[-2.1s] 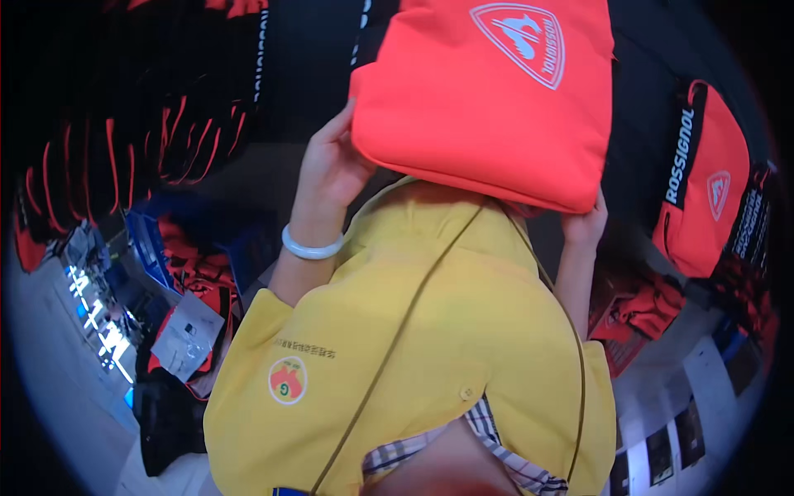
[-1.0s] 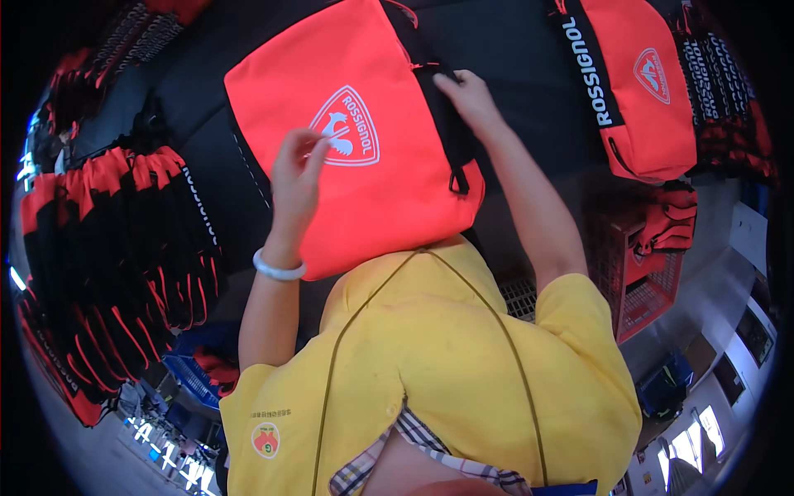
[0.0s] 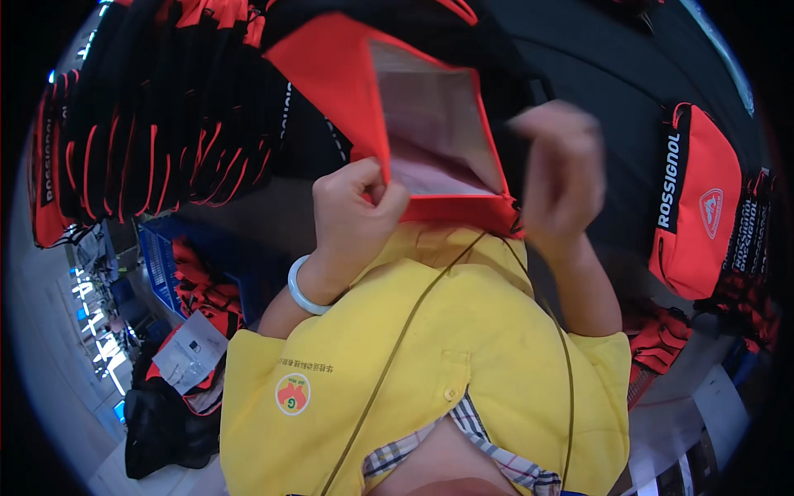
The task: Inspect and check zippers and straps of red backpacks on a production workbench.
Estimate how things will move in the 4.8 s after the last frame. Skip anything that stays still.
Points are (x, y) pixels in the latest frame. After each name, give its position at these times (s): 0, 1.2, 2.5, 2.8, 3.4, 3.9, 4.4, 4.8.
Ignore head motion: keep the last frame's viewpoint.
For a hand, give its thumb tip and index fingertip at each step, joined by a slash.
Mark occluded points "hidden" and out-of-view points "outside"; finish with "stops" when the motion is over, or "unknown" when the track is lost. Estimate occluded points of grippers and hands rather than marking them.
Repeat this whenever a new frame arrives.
red and black backpack: (403, 112) (361, 155) (343, 170) (335, 165) (358, 127) (389, 111) (459, 105) (460, 107)
left hand: (394, 186)/(375, 201) (338, 112)/(383, 65) (272, 143)/(246, 141) (294, 175)/(287, 150) (233, 122)/(242, 118) outside outside (324, 4)/(422, 2)
right hand: (532, 134)/(529, 111) (418, 155)/(411, 155) (433, 226)/(434, 211) (448, 207)/(452, 214) (553, 56)/(524, 53) outside unknown

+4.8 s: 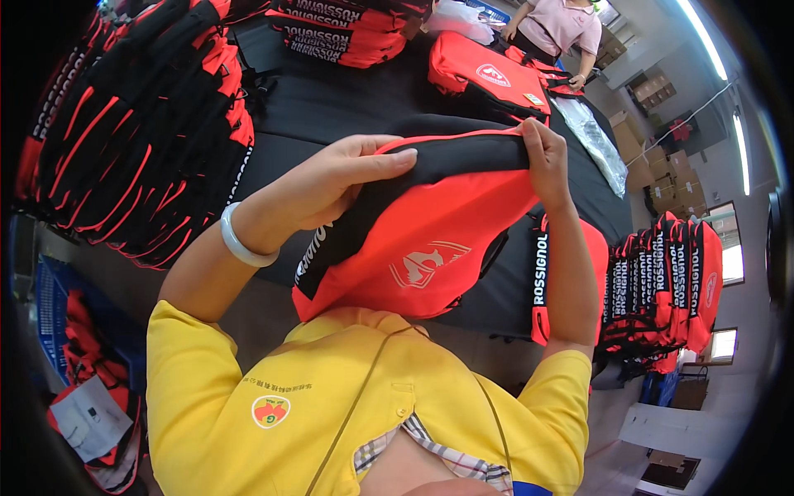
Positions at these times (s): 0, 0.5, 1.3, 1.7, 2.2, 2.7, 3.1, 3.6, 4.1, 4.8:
red and black backpack: (422, 217) (458, 234) (412, 204) (407, 202) (377, 243) (379, 242) (397, 238) (418, 239) (418, 247) (414, 259)
left hand: (412, 153)/(435, 163) (439, 277)/(464, 252) (292, 68)/(309, 83) (295, 69)/(306, 77) (316, 215)/(316, 182) (322, 227)/(306, 180) (336, 181)/(349, 153) (379, 229)/(378, 199) (375, 246)/(374, 210) (339, 277)/(353, 243)
right hand: (524, 122)/(526, 143) (416, 154)/(454, 162) (527, 191)/(508, 188) (529, 143)/(522, 144) (431, 289)/(424, 274) (437, 301)/(430, 286) (444, 292)/(450, 291) (371, 273)/(376, 245) (417, 239)/(415, 229) (364, 295)/(382, 290)

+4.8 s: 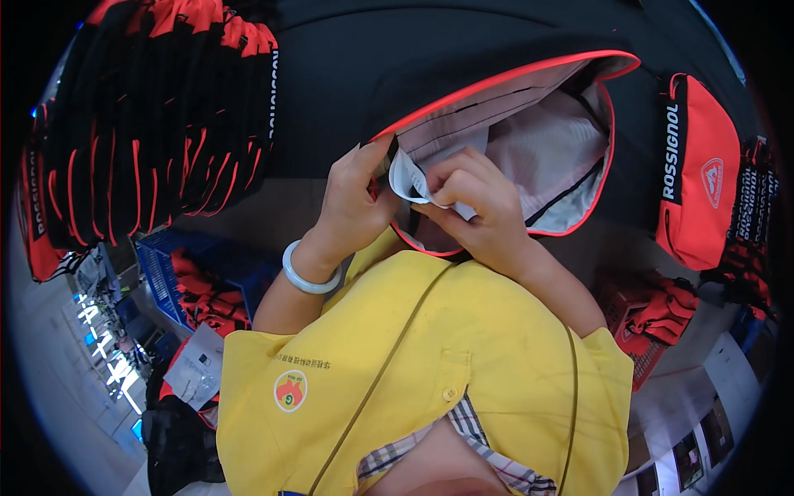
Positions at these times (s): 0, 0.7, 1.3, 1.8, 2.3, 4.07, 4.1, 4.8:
red and black backpack: (496, 143) (500, 139) (502, 140) (481, 113) (474, 113) (505, 137) (510, 148) (431, 82)
left hand: (394, 180)/(400, 132) (396, 182)/(410, 135) (401, 179)/(415, 136) (392, 89)/(375, 58) (386, 51)/(399, 5) (460, 146)/(474, 157) (455, 146)/(469, 162) (124, 98)/(143, 66)
right hand: (424, 207)/(447, 201) (419, 205)/(452, 210) (436, 198)/(460, 201) (442, 170)/(432, 152) (430, 172)/(417, 155) (536, 221)/(536, 161) (529, 231)/(526, 168) (702, 309)/(679, 219)

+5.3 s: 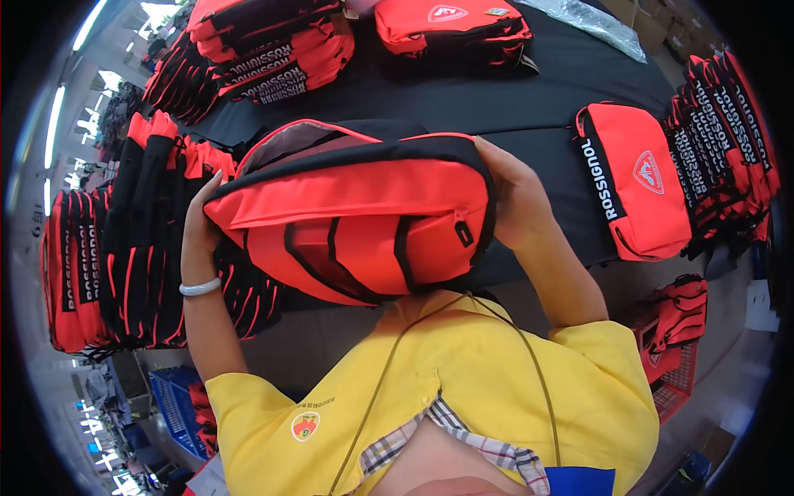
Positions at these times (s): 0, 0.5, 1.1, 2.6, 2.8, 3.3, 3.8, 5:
red and black backpack: (357, 208) (379, 212) (388, 178) (349, 275) (348, 270) (354, 269) (337, 242) (393, 224)
left hand: (215, 174)/(227, 182) (217, 174)/(241, 193) (304, 208)/(278, 141) (340, 234)/(363, 215) (343, 233)/(367, 215) (320, 236)/(347, 215) (300, 215)/(322, 192) (386, 204)/(407, 194)
right hand: (484, 140)/(453, 137) (477, 134)/(477, 145) (488, 59)/(474, 68) (410, 271)/(391, 267) (399, 246)/(384, 228) (398, 222)/(394, 220) (501, 299)/(514, 292) (435, 238)/(458, 224)

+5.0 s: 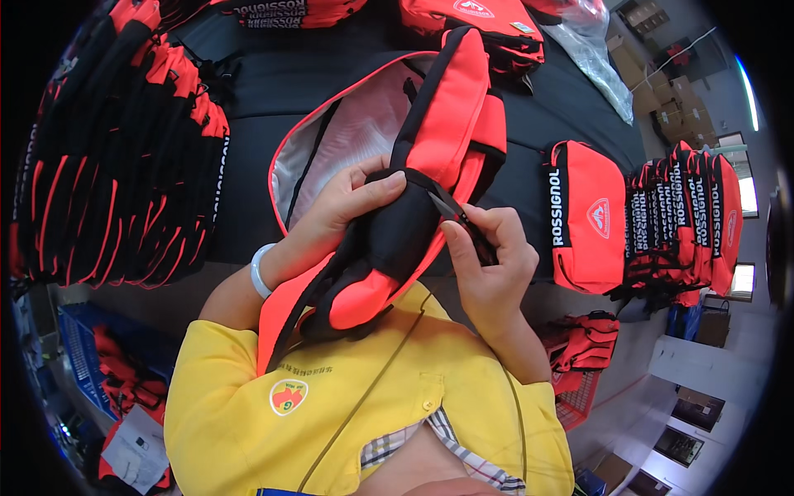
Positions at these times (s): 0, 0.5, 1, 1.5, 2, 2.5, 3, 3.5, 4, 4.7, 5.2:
red and black backpack: (397, 198) (404, 209) stops
black thread snips: (462, 223) (482, 252) (457, 279) (443, 285) (450, 289) (462, 295) (448, 287) (461, 290) (447, 284) stops
left hand: (402, 175)/(418, 171) (408, 182)/(426, 177) (408, 177)/(427, 177) (410, 179)/(427, 179) stops
right hand: (441, 227)/(467, 219) (461, 248)/(485, 240) (439, 290)/(461, 267) (421, 290)/(448, 277) (429, 295)/(454, 283) (440, 301)/(468, 288) (428, 293)/(455, 282) (437, 298)/(467, 287) (425, 291)/(452, 278) stops

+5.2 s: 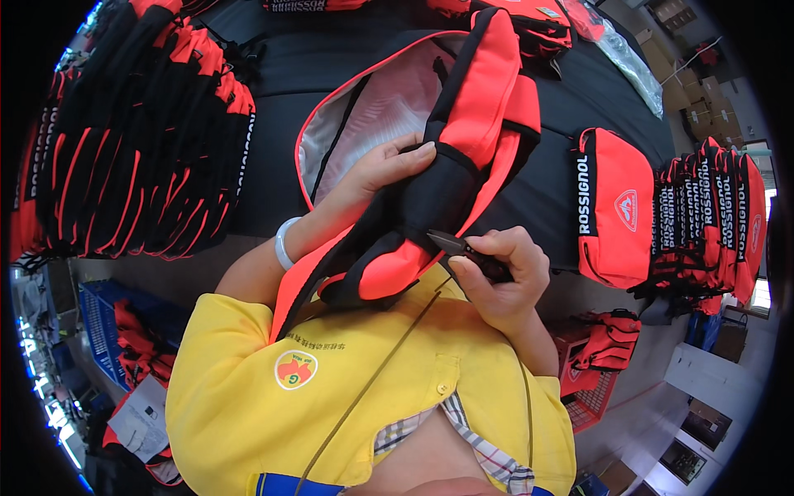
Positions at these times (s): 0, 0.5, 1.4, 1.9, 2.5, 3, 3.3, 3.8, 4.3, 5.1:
red and black backpack: (423, 175) (420, 174) (426, 176) (392, 145) (476, 172) (482, 189) (488, 188) (496, 177) (500, 186) (523, 214)
left hand: (431, 146)/(450, 151) (426, 141)/(447, 152) (436, 148)/(456, 155) (349, 110)/(371, 68) (489, 235)/(505, 182) (483, 249)/(528, 240) (485, 234)/(534, 227) (490, 233)/(534, 215) (511, 241)/(537, 228) (525, 244)/(537, 239)
right hand: (446, 259)/(474, 249) (457, 259)/(487, 248) (452, 264)/(478, 248) (483, 178)/(529, 139) (527, 112)/(542, 105) (517, 139)/(541, 124) (560, 129)/(565, 116) (614, 139)/(611, 122) (531, 272)/(549, 263) (540, 360)/(496, 324)

